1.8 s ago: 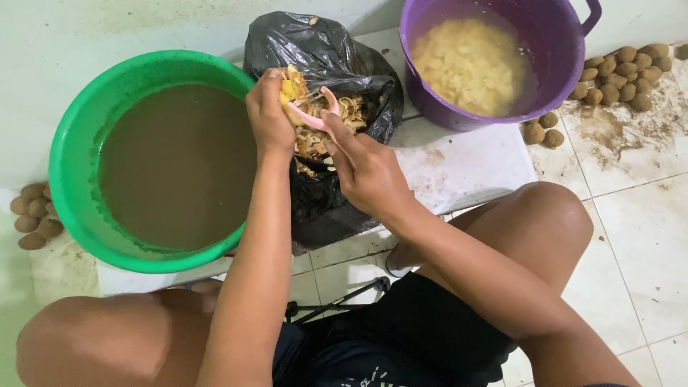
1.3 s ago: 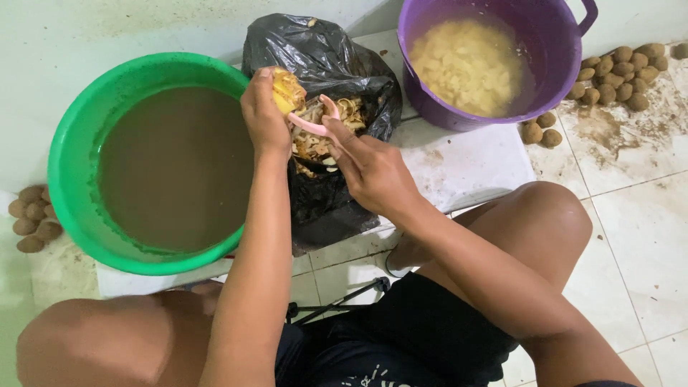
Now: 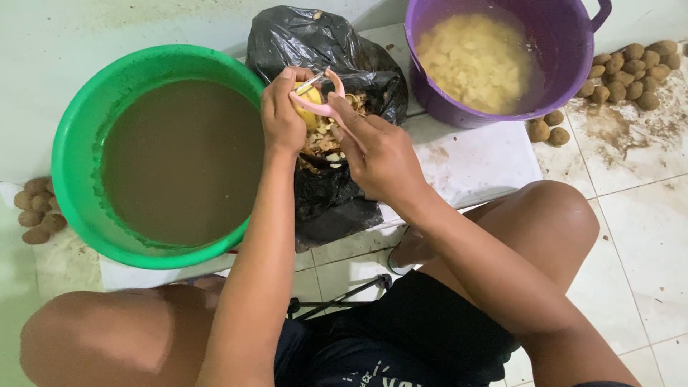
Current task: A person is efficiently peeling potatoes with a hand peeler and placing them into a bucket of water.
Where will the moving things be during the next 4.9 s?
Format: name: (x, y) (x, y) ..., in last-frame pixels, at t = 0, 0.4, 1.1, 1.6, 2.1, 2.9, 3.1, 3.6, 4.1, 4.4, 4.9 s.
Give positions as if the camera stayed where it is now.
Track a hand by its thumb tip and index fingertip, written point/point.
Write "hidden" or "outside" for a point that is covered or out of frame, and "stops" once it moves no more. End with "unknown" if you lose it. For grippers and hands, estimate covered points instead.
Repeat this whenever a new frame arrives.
yellow potato: (306, 104) (295, 94) (290, 89) (296, 91) (307, 87) (304, 97) (306, 101) (304, 101) (298, 92) (303, 98) (311, 100)
pink Y-shaped peeler: (330, 105) (326, 116) (326, 120) (363, 117) (360, 101) (353, 95) (332, 100) (328, 110) (327, 113) (331, 112) (334, 111)
left hand: (287, 72)/(315, 88) (271, 68)/(302, 82) (273, 70)/(291, 74) (304, 84)/(298, 72) (314, 94)/(305, 63) (284, 67)/(314, 78) (284, 66)/(319, 80) (281, 69)/(311, 83) (271, 68)/(303, 78) (282, 68)/(313, 78) (293, 78)/(318, 89)
right hand: (338, 133)/(333, 100) (337, 144)/(329, 111) (335, 148)/(329, 115) (382, 138)/(365, 110) (372, 125)/(366, 91) (362, 123)/(358, 86) (345, 128)/(340, 91) (336, 138)/(330, 103) (336, 145)/(332, 109) (342, 140)/(335, 106) (346, 139)/(339, 105)

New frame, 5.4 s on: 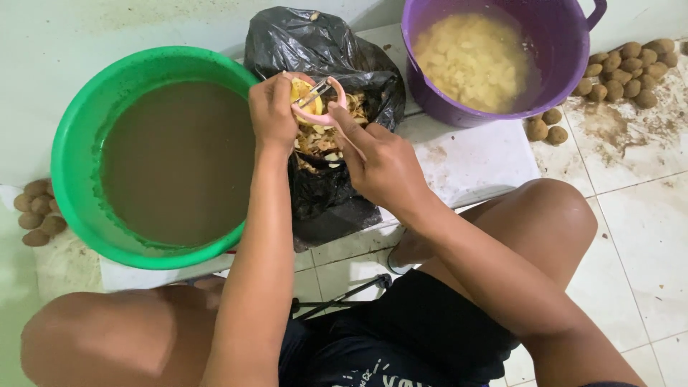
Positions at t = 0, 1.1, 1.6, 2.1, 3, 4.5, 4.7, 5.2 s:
yellow potato: (304, 99) (291, 92) (292, 94) (299, 101) (286, 90) (290, 99) (275, 91) (294, 95)
pink Y-shaped peeler: (328, 114) (358, 112) (353, 105) (340, 96) (334, 120) (322, 115) (333, 120) (325, 114)
left hand: (287, 75)/(313, 88) (281, 69)/(295, 75) (278, 83)/(292, 72) (279, 80)/(305, 82) (262, 69)/(289, 73) (271, 78)/(290, 83) (251, 70)/(272, 72) (272, 68)/(298, 78)
right hand: (342, 142)/(335, 109) (384, 132)/(362, 100) (398, 109)/(361, 91) (351, 121)/(346, 86) (352, 147)/(338, 118) (336, 145)/(324, 113) (347, 148)/(336, 116) (342, 143)/(328, 113)

